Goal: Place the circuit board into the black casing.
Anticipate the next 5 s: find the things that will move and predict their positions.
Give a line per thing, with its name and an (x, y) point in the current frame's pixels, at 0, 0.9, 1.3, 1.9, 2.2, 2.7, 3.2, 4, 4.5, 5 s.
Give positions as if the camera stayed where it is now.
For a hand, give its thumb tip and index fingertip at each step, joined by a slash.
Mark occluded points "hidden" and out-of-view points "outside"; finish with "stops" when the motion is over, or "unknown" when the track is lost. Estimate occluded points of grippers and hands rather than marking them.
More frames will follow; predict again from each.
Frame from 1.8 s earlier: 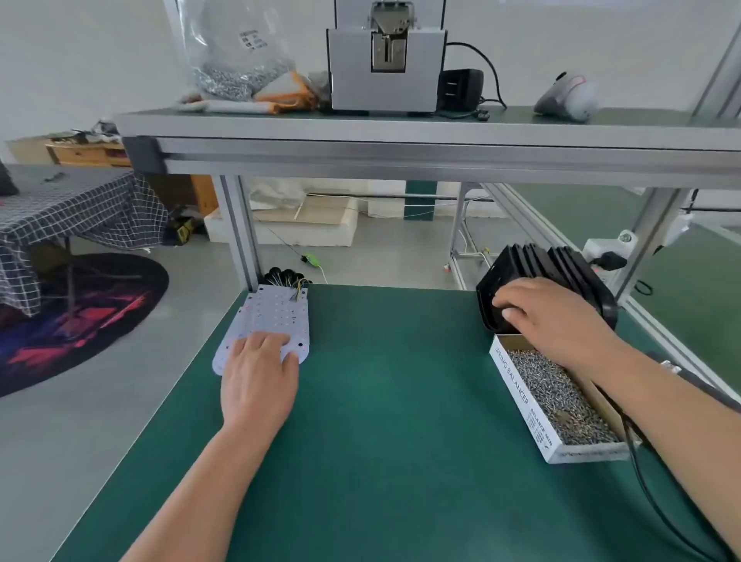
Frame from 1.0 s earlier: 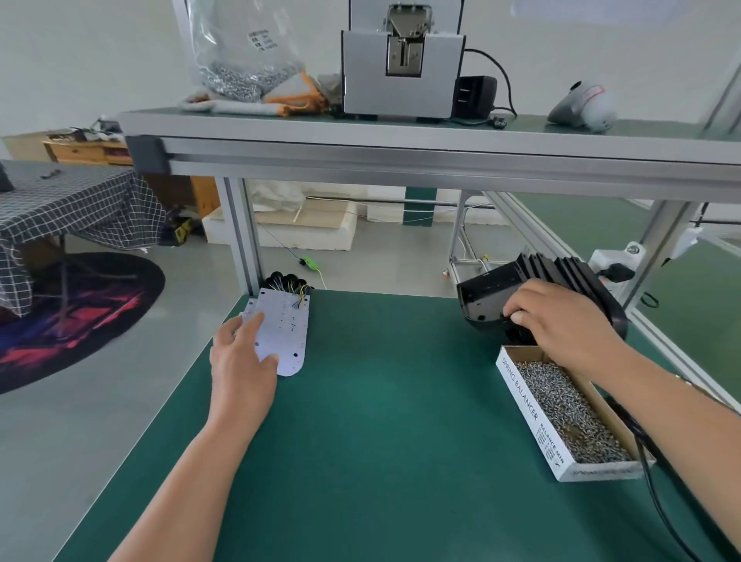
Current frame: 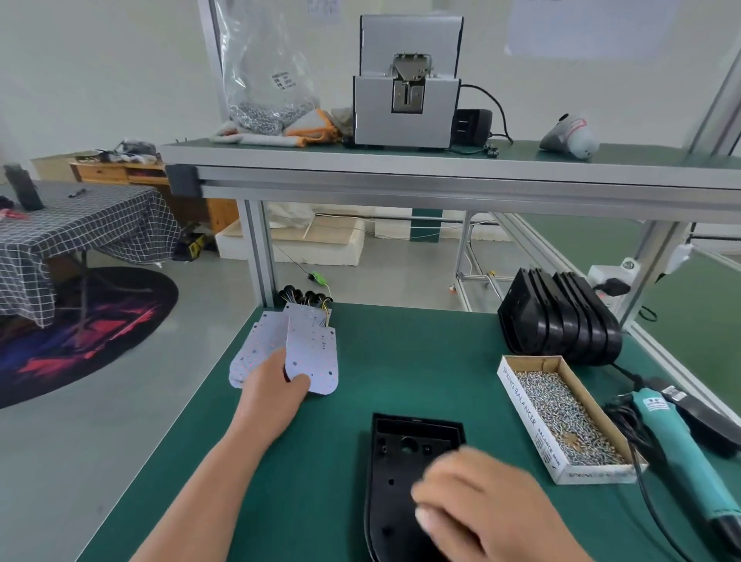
black plastic casing: (411, 487) (421, 499) stops
white circuit board with cable: (266, 338) (268, 328) (268, 328) (275, 319) (317, 326) (335, 382) (346, 359) (351, 368) (363, 428) (382, 435)
white circuit board with cable: (311, 348) (315, 335) (314, 339) (327, 363) (312, 386) (313, 354) stops
left hand: (297, 382)/(299, 381) (277, 353)/(291, 361) (291, 350)/(292, 340) (247, 351)/(262, 330) (292, 356)/(304, 340) (318, 400)/(339, 385) (338, 365)/(357, 368) (342, 370)/(360, 358) (354, 426)/(375, 418) (368, 428)/(380, 405)
right hand: (413, 515)/(415, 516) (338, 382)/(331, 363) (338, 381)/(334, 368) (363, 398)/(350, 402) (336, 401)/(336, 391) (414, 334)/(432, 293) (396, 381)/(409, 386) (435, 393)/(448, 399) (551, 368)/(544, 377) (525, 414)/(520, 422)

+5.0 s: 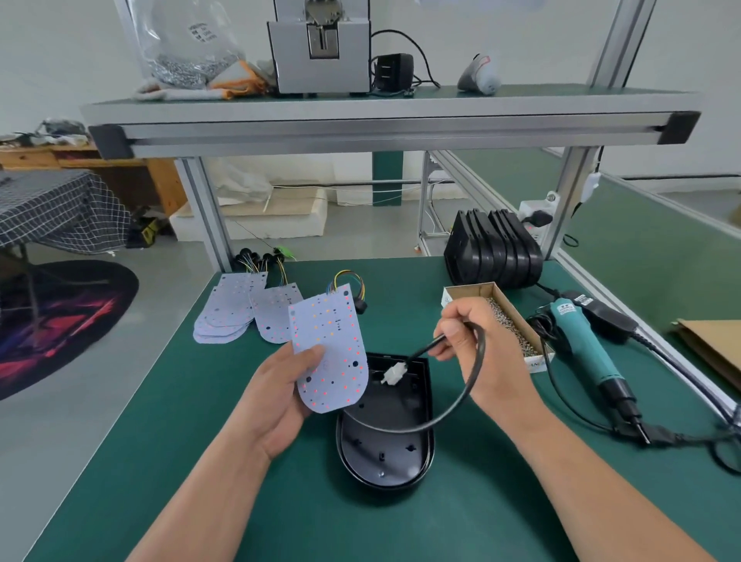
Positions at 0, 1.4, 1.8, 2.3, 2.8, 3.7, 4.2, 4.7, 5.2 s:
black plastic casing: (387, 423) (400, 412) (390, 427) (383, 424) (364, 411) (419, 388) (422, 387) (430, 371) (416, 396)
white circuit board with cable: (329, 350) (356, 345) (379, 352) (396, 355) (404, 359) (450, 328) (448, 329) (467, 321) (442, 341)
left hand: (320, 351)/(331, 334) (346, 346)/(356, 322) (371, 349)/(376, 327) (359, 338)/(376, 322) (372, 362)/(383, 333) (308, 338)/(304, 348) (374, 364)/(364, 329) (357, 347)/(341, 367) (328, 320)/(320, 347)
right hand: (449, 320)/(444, 325) (432, 353)/(412, 332) (420, 353)/(397, 338) (412, 332)/(398, 328) (421, 333)/(399, 335) (461, 311)/(443, 304) (456, 314)/(434, 308) (473, 304)/(457, 296) (447, 317)/(427, 315)

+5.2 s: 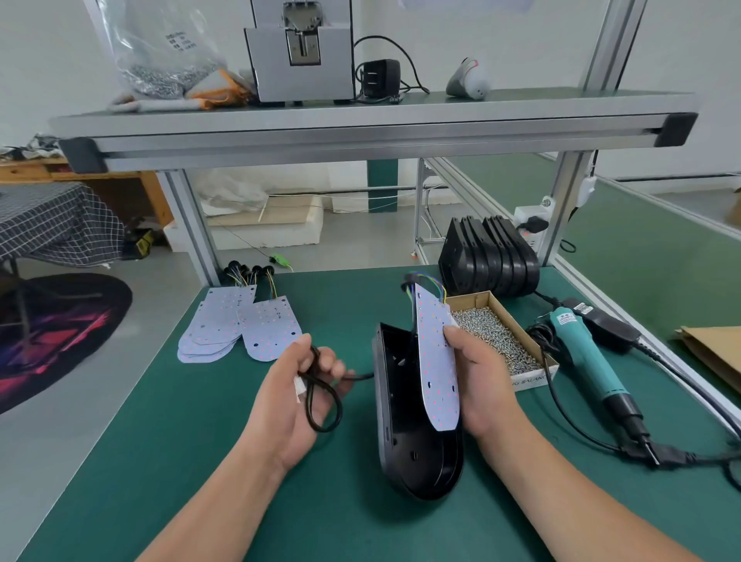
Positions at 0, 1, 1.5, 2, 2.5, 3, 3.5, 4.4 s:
black plastic casing: (412, 411) (398, 417) (385, 413) (354, 385) (335, 387) (353, 369) (357, 376) (348, 369)
white circuit board with cable: (437, 357) (434, 365) (442, 368) (421, 387) (397, 412) (411, 407) (409, 405) (403, 421)
left hand: (316, 338)/(307, 367) (365, 381)/(365, 378) (342, 378)/(367, 358) (320, 364)/(336, 349) (308, 358)/(327, 332) (322, 341)/(344, 344) (334, 357)/(335, 333) (336, 363)/(334, 328)
right hand: (441, 331)/(420, 330) (431, 332)/(408, 335) (429, 328)/(401, 340) (409, 308)/(404, 293) (319, 330)/(338, 320) (331, 319)/(332, 312) (322, 325)/(323, 304) (332, 336)/(330, 339)

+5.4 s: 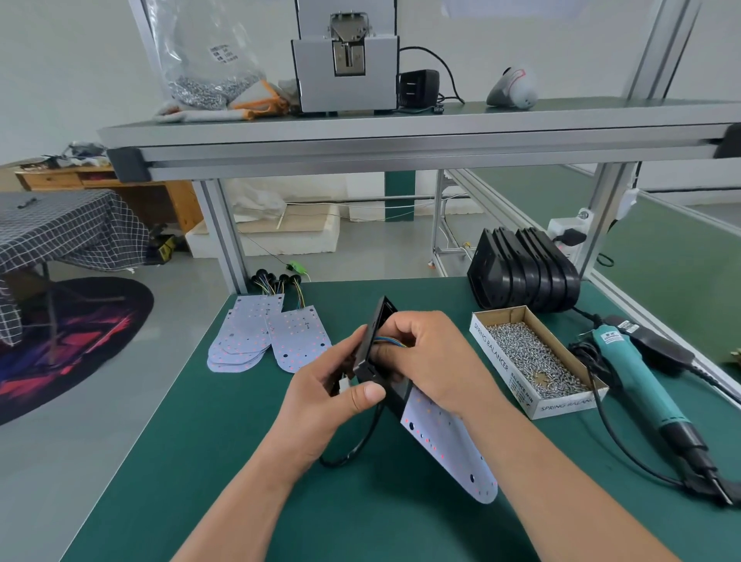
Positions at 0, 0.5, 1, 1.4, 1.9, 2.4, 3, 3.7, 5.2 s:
black plastic casing: (388, 377) (387, 376) (396, 358) (404, 347) (428, 345) (454, 342) (428, 342) (409, 352) (418, 397)
white circuit board with cable: (449, 444) (449, 446) (452, 420) (442, 415) (436, 416) (452, 391) (419, 397) (412, 412) (421, 387)
left hand: (389, 385)/(373, 328) (385, 378)/(366, 327) (365, 357)/(362, 332) (348, 357)/(362, 348) (356, 369)/(366, 345) (393, 435)/(382, 438) (366, 370)/(352, 387) (352, 358)/(366, 376) (395, 379)/(398, 348)
right hand: (372, 349)/(371, 352) (378, 359)/(357, 346) (421, 354)/(409, 351) (436, 345)/(420, 353) (451, 352)/(443, 364) (475, 350)/(456, 353) (445, 356)/(426, 367) (435, 367)/(435, 383) (428, 355)/(451, 339)

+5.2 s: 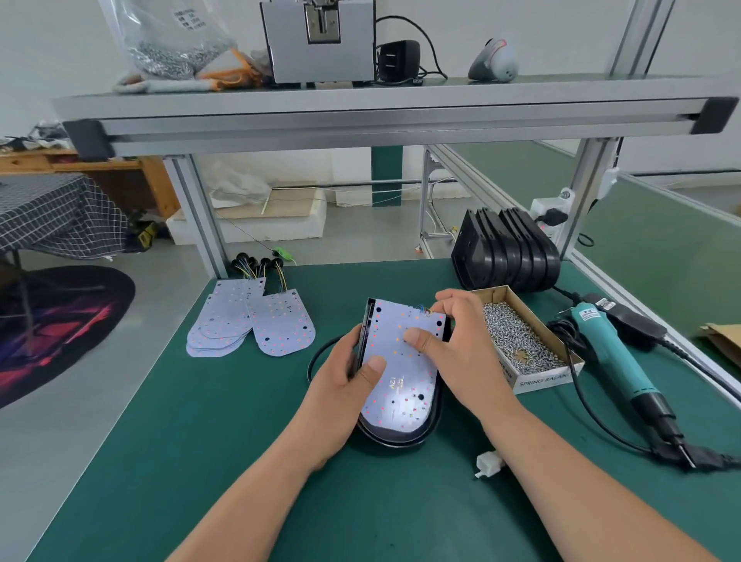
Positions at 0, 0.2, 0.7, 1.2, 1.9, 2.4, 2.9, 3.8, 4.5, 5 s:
black plastic casing: (399, 377) (396, 375) (396, 374) (402, 387) (393, 387) (385, 388) (389, 385) (387, 387) (379, 385) (370, 379)
white circuit board with cable: (402, 366) (396, 373) (393, 374) (400, 388) (391, 387) (383, 387) (387, 385) (389, 389) (375, 387) (374, 381)
left hand: (376, 359)/(379, 328) (372, 365)/(370, 330) (371, 371)/(369, 335) (383, 350)/(386, 346) (373, 348)/(372, 348) (366, 349)/(372, 346) (368, 350)/(374, 343) (378, 352)/(389, 354) (371, 349)/(395, 356) (362, 353)/(374, 354)
right hand: (410, 335)/(432, 319) (409, 334)/(423, 326) (413, 326)/(413, 306) (405, 341)/(389, 326) (419, 360)/(408, 369) (413, 358)/(400, 360) (399, 334)/(401, 316) (399, 346)/(382, 326) (378, 363)/(370, 346) (409, 334)/(410, 312)

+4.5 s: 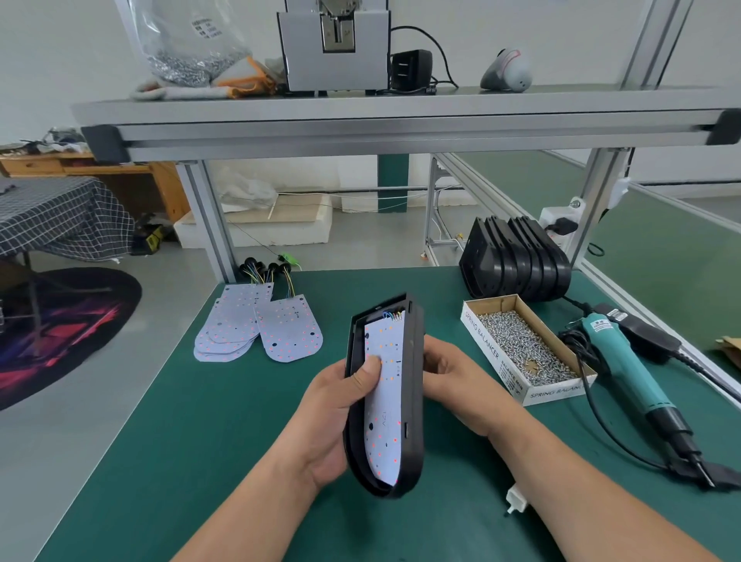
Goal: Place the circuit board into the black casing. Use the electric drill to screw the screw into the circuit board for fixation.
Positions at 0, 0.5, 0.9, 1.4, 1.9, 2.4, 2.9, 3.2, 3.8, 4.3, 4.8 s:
black plastic casing: (388, 394) (379, 387) (383, 393) (402, 399) (422, 428) (432, 442) (443, 449) stops
white circuit board with cable: (384, 396) (383, 389) (386, 395) (407, 404) (425, 432) (437, 446) (451, 456) stops
teal electric drill: (630, 375) (630, 375) (630, 375) (630, 375) (630, 375) (630, 375) (643, 374) (683, 358) (695, 358) (694, 358) (629, 347)
small silver screws: hidden hidden hidden hidden hidden hidden hidden hidden hidden (544, 348) (434, 360)
left hand: (381, 357)/(405, 365) (371, 361)/(383, 362) (370, 365)/(379, 369) (388, 377)/(393, 374) (416, 401)/(411, 404) (413, 415)/(408, 381) (414, 378)/(383, 333) (527, 347)/(532, 353) (534, 368)/(536, 371) (540, 342)/(537, 353) (443, 361)/(440, 361)
right hand: (388, 372)/(380, 354) (419, 342)/(419, 320) (521, 444)/(492, 426) (453, 430)/(462, 425) (461, 332)/(427, 358) (545, 337)/(537, 340) (623, 384)/(644, 399) (673, 351)/(650, 344) (679, 355)/(662, 334) (680, 353)/(663, 335) (639, 311)/(600, 317)

